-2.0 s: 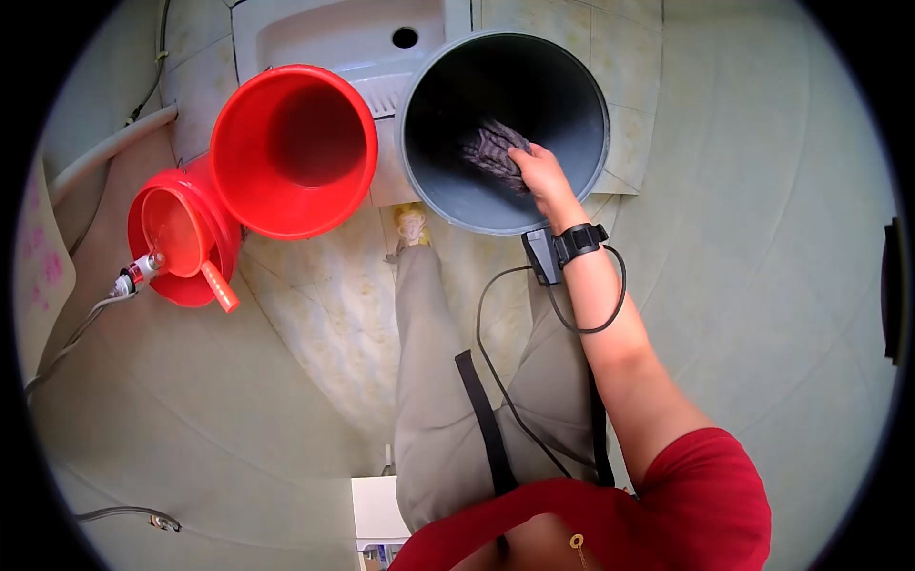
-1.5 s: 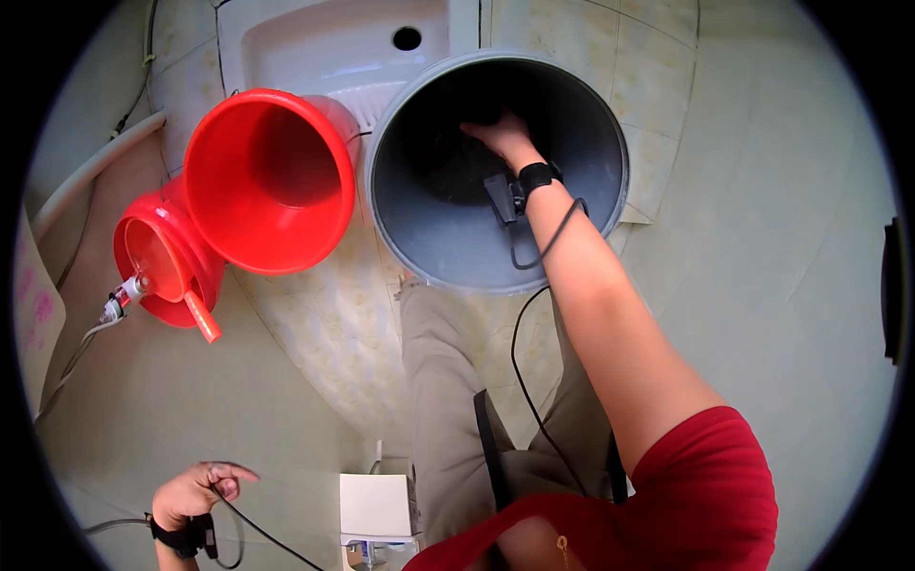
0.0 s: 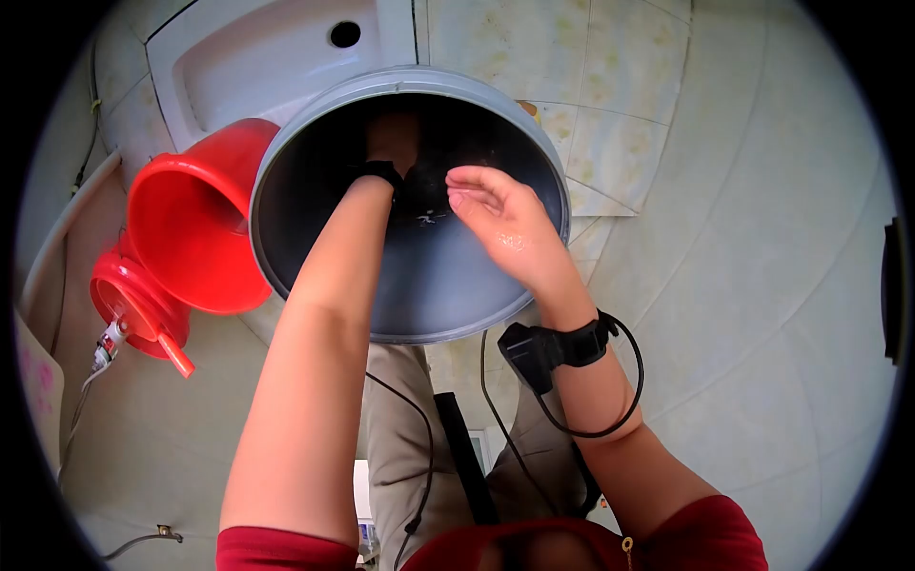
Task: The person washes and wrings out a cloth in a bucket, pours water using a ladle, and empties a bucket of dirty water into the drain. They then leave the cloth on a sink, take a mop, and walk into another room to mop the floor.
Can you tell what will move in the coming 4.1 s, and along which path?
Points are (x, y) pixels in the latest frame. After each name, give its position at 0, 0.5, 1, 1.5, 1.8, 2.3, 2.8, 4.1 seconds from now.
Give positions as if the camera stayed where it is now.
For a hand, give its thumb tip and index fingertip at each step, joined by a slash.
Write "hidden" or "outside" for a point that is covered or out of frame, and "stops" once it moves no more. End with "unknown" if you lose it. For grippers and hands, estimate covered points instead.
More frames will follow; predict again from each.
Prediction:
purple striped cloth: hidden (449, 206) (423, 172) (415, 167) (414, 311) (371, 263) (415, 259) (388, 287)
left hand: (409, 127)/(407, 122) (432, 252)/(428, 234) (431, 186)/(421, 174) (415, 177)/(413, 158) (383, 406)/(413, 381) (291, 262)/(311, 226) (370, 169)/(414, 174) (375, 204)/(384, 200)
right hand: (453, 199)/(452, 179) (524, 225)/(512, 216) (500, 230)/(491, 222) (485, 204)/(472, 204) (486, 171)/(411, 187) (442, 231)/(411, 231) (454, 307)/(400, 281) (418, 333)/(384, 274)

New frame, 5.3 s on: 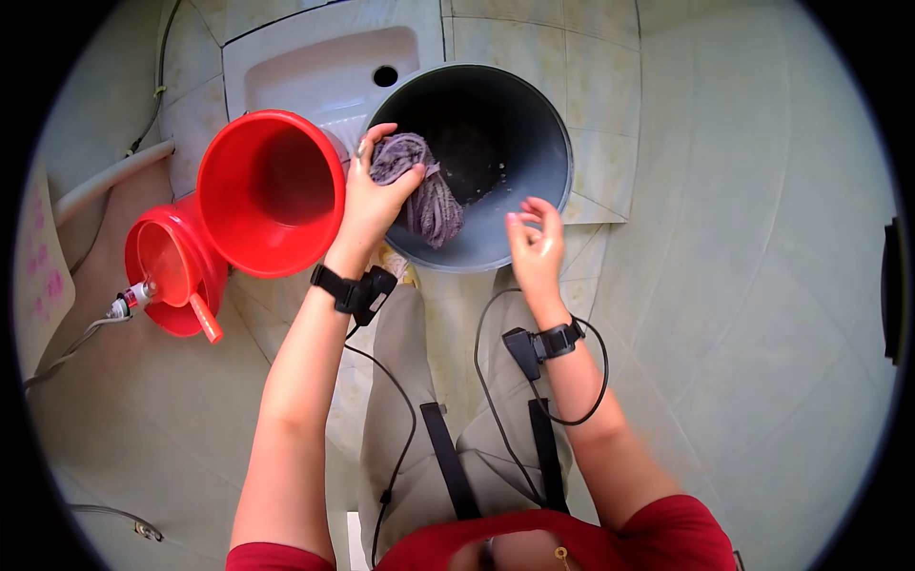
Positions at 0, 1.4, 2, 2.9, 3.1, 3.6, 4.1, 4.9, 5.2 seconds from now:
purple striped cloth: (420, 188) (295, 384) (293, 378) (298, 371) (290, 375) (299, 363) (300, 361) (295, 368) (294, 367)
gray plastic bucket: (466, 167) (424, 182) (410, 132) (442, 138) (458, 150) (484, 100) (430, 91) stops
left hand: (419, 170)/(397, 131) (273, 384)/(250, 379) (274, 378)/(252, 376) (291, 364)/(267, 348) (284, 370)/(260, 353) (296, 357)/(273, 339) (298, 358)/(277, 339) (294, 364)/(272, 350) (294, 364)/(271, 350)
right hand: (508, 216)/(534, 196) (514, 169)/(520, 186) (487, 81)/(497, 104) (546, 158)/(542, 171) (559, 162)/(562, 171) (584, 103)/(590, 118) (488, 36)/(509, 60) (436, 22)/(467, 37) (430, 19)/(465, 33)

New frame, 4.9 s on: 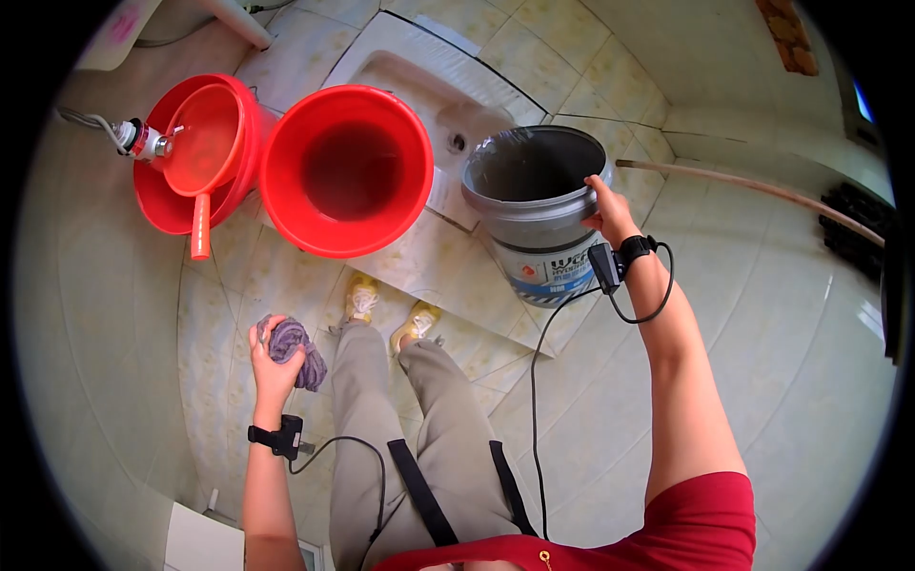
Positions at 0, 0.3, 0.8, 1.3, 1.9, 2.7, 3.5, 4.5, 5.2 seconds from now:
purple striped cloth: (297, 353) (295, 350) (288, 352) (284, 351) (279, 350) (284, 360) (264, 365) (259, 370) (233, 375)
gray plastic bucket: (539, 207) (540, 206) (522, 200) (511, 195) (524, 186) (517, 184) (508, 226) (521, 272) (521, 272)
orange plastic ladle: (202, 141) (202, 141) (202, 141) (202, 141) (202, 141) (202, 141) (202, 141) (202, 141) (239, 161)
right hand: (588, 178)/(586, 195) (585, 172)/(585, 191) (546, 140)/(555, 162) (519, 123)/(533, 139) (491, 119)/(512, 132) (518, 153)/(537, 168) (516, 287)/(506, 285) (373, 277)/(369, 284) (249, 245)/(249, 258)

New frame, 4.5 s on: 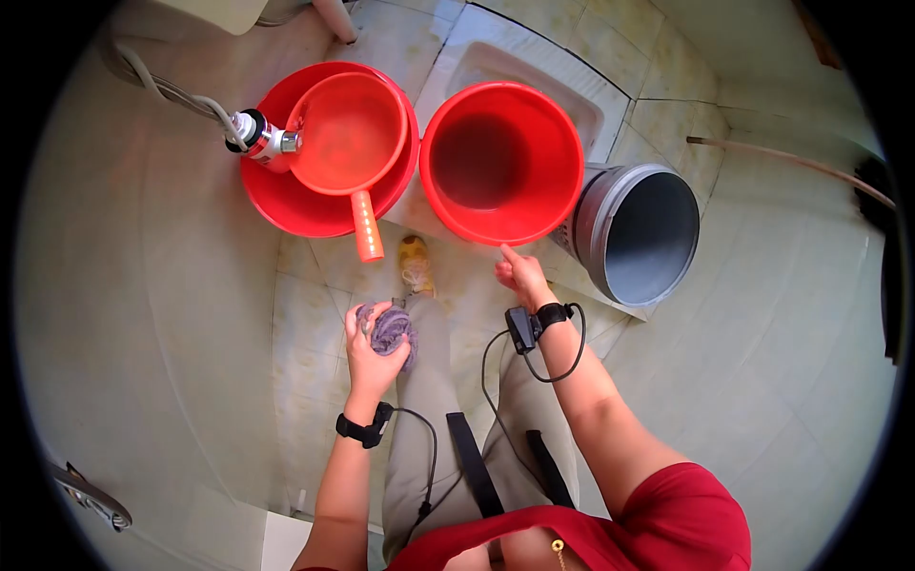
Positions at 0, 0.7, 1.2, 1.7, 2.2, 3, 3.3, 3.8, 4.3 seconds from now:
purple striped cloth: (390, 331) (361, 336) (285, 266) (247, 167) (212, 178) (121, 432) (124, 411) (144, 399) (140, 402)
orange plastic ladle: (347, 136) (364, 138) (356, 165) (355, 170) (372, 152) (354, 186) (355, 180) (379, 171) (607, 226)
white and chrome faucet with hose: (260, 137) (260, 137) (260, 137) (280, 137) (253, 128) (131, 274) (133, 273) (160, 259) (169, 276)
left hand: (401, 338)/(386, 308) (366, 335)/(342, 299) (263, 215)/(270, 224) (238, 93)/(246, 111) (192, 93)/(200, 122) (34, 345)/(59, 361) (39, 350)/(64, 358) (49, 331)/(78, 339) (46, 328)/(71, 340)
right hand: (505, 246)/(500, 255) (382, 207)/(382, 222) (375, 240)/(382, 246) (386, 238)/(388, 241) (407, 214)/(408, 217) (429, 232)/(431, 227) (431, 241)/(434, 237) (465, 280)/(463, 267) (622, 376)/(621, 364)

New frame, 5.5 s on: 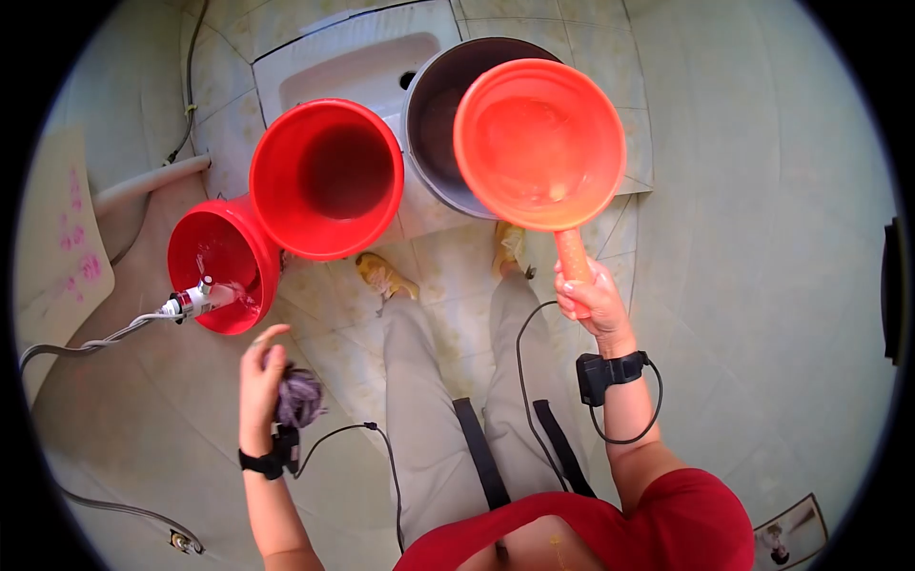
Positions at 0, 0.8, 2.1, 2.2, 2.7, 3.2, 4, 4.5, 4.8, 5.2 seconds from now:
purple striped cloth: (297, 395) (455, 362) (449, 326) (448, 323) (437, 327) (424, 344) (412, 335) (409, 338) (416, 340) (423, 338)
gray plastic bucket: (450, 126) (450, 126) (512, 71) (511, 76) (477, 66) (440, 64) (483, 58) (519, 48) (515, 51) (471, 64)
orange plastic ladle: (539, 146) (370, 247) (350, 243) (351, 242) (342, 253) (334, 264) (339, 255) (336, 244) (340, 241) (344, 237)
left hand: (285, 343)/(287, 325) (456, 311)/(462, 294) (425, 289)/(436, 277) (424, 286)/(435, 276) (419, 291)/(430, 280) (414, 299)/(414, 285) (412, 292)/(407, 273) (405, 286)/(408, 269) (413, 288)/(414, 271) (423, 288)/(428, 279)
right hand: (569, 282)/(563, 269) (479, 298)/(475, 305) (537, 142)/(559, 135) (515, 151)/(541, 145) (468, 109)/(499, 91) (411, 46)/(430, 33) (418, 26)/(437, 19) (459, 22)/(479, 15) (505, 5)/(534, 8) (566, 64)/(562, 73)

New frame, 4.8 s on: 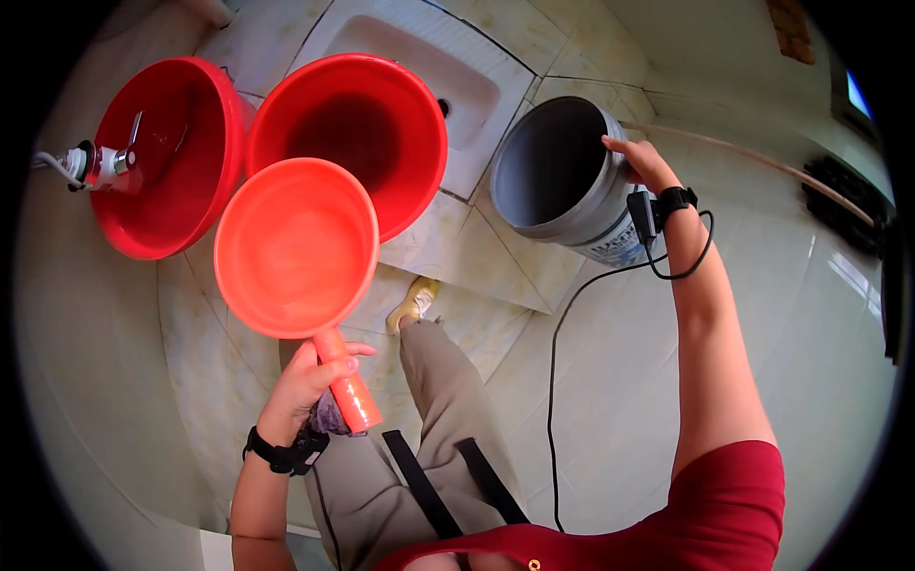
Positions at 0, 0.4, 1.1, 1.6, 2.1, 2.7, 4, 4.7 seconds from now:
purple striped cloth: (329, 414) (335, 414) (371, 414) (486, 392) (459, 378) (311, 364) (242, 378) (432, 273)
gray plastic bucket: (575, 180) (540, 165) (514, 172) (514, 172) (516, 138) (509, 159) (554, 147) (488, 155)
orange plastic ladle: (296, 248) (304, 248) (385, 229) (547, 243) (556, 246) (282, 191) (284, 215) (414, 84)
left hand: (355, 363)/(354, 333) (363, 368)/(362, 346) (422, 378)/(415, 350) (512, 333)/(500, 355) (516, 367)/(508, 354) (297, 353)/(293, 344) (280, 359)/(287, 340) (416, 290)/(403, 273)
right hand: (607, 139)/(618, 157) (604, 226)/(592, 227) (498, 296)/(469, 299) (566, 315)/(550, 308) (541, 263)/(532, 247) (583, 120)/(575, 139) (509, 127)/(538, 137) (531, 211)/(522, 206)

